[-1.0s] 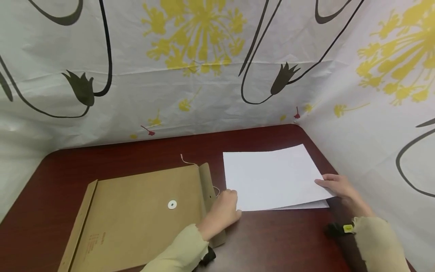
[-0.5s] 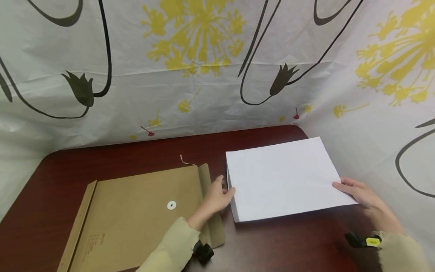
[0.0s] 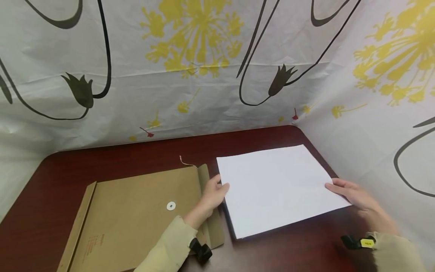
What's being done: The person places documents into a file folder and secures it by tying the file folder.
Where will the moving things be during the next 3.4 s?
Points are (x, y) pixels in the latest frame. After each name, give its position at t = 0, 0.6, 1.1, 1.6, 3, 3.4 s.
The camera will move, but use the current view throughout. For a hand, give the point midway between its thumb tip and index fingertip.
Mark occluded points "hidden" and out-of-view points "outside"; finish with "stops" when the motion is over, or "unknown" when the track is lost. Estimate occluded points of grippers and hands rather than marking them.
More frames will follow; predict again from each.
stack of white printed papers: (277, 189) (254, 190) (241, 192) (235, 195) (210, 191) (210, 184)
left hand: (230, 180) (213, 174) (198, 174) (190, 179) (184, 159) (171, 161)
right hand: (327, 184) (300, 181) (288, 178) (279, 180) (251, 178) (268, 169)

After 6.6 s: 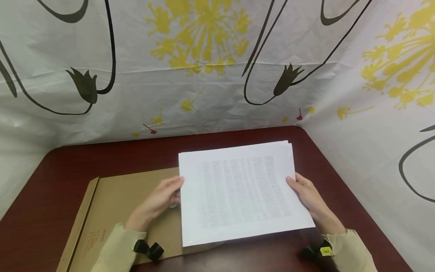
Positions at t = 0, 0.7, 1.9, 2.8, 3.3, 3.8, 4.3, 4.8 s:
stack of white printed papers: (242, 192) (266, 192) (247, 188) (226, 196) (218, 198) (216, 197) (211, 202) (211, 202)
brown string-tie file folder: (136, 206) (136, 206) (143, 215) (141, 214) (141, 213) (139, 211) stops
left hand: (191, 183) (205, 219) (200, 223) (198, 221) stops
right hand: (289, 174) (309, 177) (283, 173) (249, 185) (230, 190) (226, 191) (216, 196) (222, 205)

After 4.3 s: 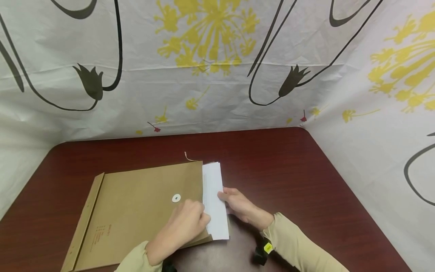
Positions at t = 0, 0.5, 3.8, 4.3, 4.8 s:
brown string-tie file folder: (148, 212) (148, 212) hidden (158, 211) (172, 215)
right hand: (219, 196) (224, 205) (211, 250) (224, 223) (237, 194)

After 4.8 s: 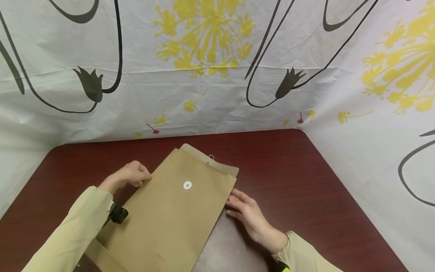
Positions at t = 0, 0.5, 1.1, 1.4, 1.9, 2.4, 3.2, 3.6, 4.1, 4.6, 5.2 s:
brown string-tie file folder: (170, 216) (191, 218) (200, 219) stops
left hand: (154, 180) (157, 191) (165, 192) (165, 171) (170, 162) (170, 167) stops
right hand: (235, 194) (237, 175) (235, 167) (232, 163) (228, 155) (227, 158) (226, 159) (224, 159) (200, 159) (194, 165) (217, 186)

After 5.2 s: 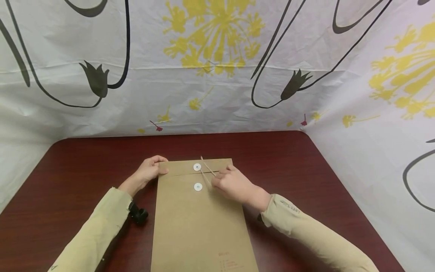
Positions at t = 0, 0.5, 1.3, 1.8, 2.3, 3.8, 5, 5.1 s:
brown string-tie file folder: (201, 220) (201, 220) (201, 219) (201, 219) (201, 219) (206, 210) (209, 196) (209, 196)
left hand: (172, 167) (172, 166) (172, 166) (171, 166) (172, 166) (159, 172) (159, 220) (160, 221)
right hand: (221, 186) (221, 211) (214, 226) (217, 240) (233, 264) (272, 240) (253, 155) (251, 155)

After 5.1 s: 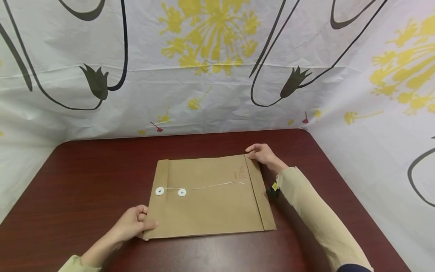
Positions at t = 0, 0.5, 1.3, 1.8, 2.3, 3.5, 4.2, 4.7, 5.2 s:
right hand: (251, 154) (247, 153) (210, 174) (193, 185) (196, 189) (191, 203) (197, 200) (197, 212) (185, 207)

